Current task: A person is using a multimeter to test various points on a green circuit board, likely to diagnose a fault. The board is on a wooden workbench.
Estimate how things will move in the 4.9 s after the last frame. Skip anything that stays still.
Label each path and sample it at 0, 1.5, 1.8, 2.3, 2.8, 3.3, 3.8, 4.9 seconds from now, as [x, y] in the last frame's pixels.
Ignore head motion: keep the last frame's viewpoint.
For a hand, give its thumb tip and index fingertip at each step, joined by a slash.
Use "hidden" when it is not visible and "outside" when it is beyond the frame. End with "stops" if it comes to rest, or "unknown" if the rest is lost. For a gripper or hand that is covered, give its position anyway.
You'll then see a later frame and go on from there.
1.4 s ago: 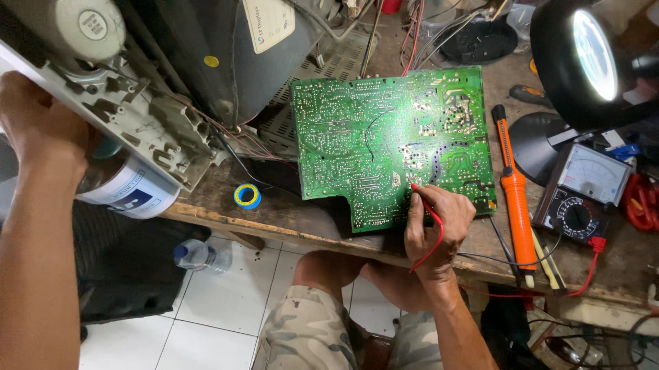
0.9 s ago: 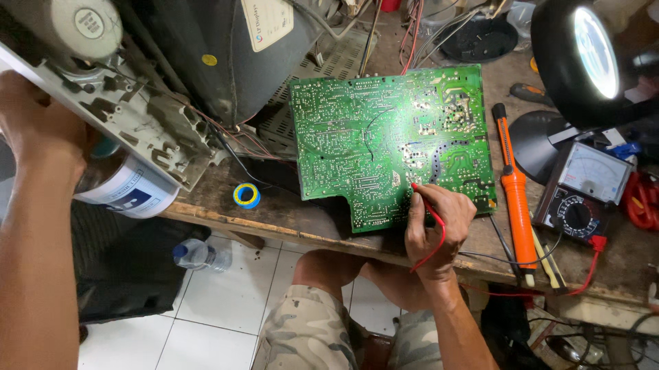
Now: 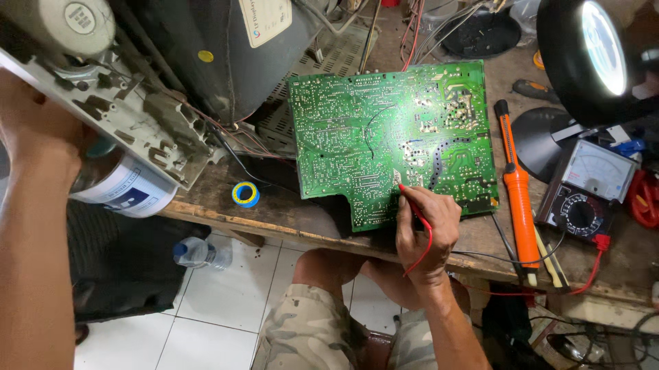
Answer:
left hand: [78, 88]/[60, 83] [73, 90]/[64, 86] [77, 87]/[59, 94] [80, 84]/[60, 66] [84, 79]/[65, 69] [71, 85]/[62, 72] [57, 89]/[59, 76] [82, 86]/[70, 80]

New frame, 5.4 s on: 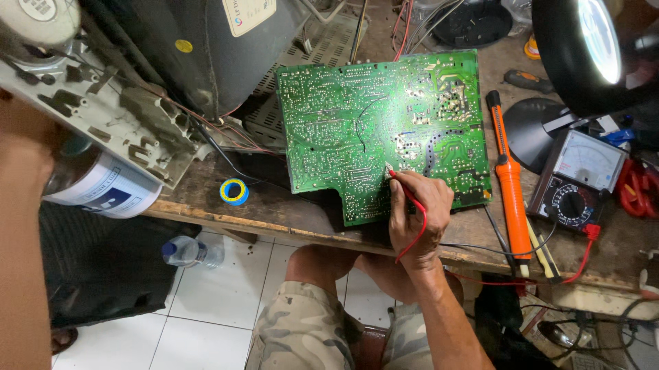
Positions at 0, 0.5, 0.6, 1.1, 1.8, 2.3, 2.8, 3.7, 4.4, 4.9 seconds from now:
left hand: [19, 124]/[20, 117] [35, 87]/[35, 82] [59, 94]/[43, 83] [55, 77]/[36, 67] [38, 90]/[25, 88] [39, 86]/[17, 88] [41, 81]/[22, 86] [62, 79]/[15, 56] [49, 81]/[36, 88] [53, 81]/[41, 80]

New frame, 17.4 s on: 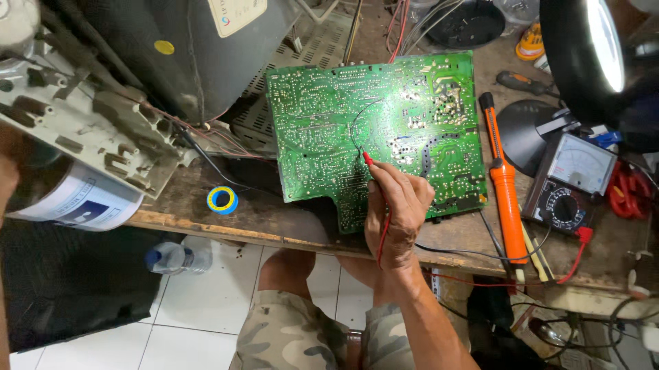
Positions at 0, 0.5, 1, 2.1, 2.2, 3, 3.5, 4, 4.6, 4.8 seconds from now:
red multimeter probe: [376, 174] [376, 176] [376, 178] [366, 176] [365, 174] [364, 175] [364, 176] [362, 175] [347, 177] [337, 178]
right hand: [371, 186]/[370, 173] [371, 186]/[371, 174] [374, 188]/[372, 176] [362, 187]/[362, 173] [362, 186]/[363, 173] [362, 186]/[361, 175] [362, 186]/[362, 175] [363, 187]/[361, 174] [348, 193]/[348, 178] [338, 192]/[335, 179]

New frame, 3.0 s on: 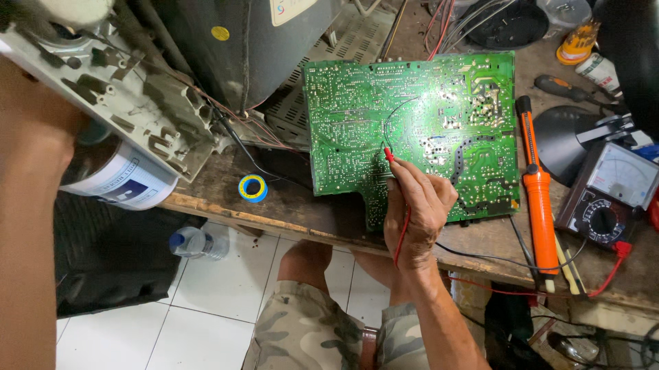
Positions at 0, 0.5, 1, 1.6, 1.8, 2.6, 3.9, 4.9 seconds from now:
red multimeter probe: [395, 172] [396, 172] [395, 172] [379, 172] [369, 173] stops
left hand: [66, 64]/[60, 65] [54, 57]/[53, 62] [62, 45]/[52, 33] [65, 60]/[44, 73] [70, 58]/[49, 55] [70, 64]/[55, 57] [74, 56]/[53, 58] [71, 53]/[57, 41]
right hand: [392, 183]/[393, 171] [393, 182]/[394, 171] [394, 183]/[393, 170] [379, 189]/[381, 173] [369, 186]/[368, 173] [372, 182]/[370, 169] [370, 183]/[369, 170] [372, 188]/[373, 174]

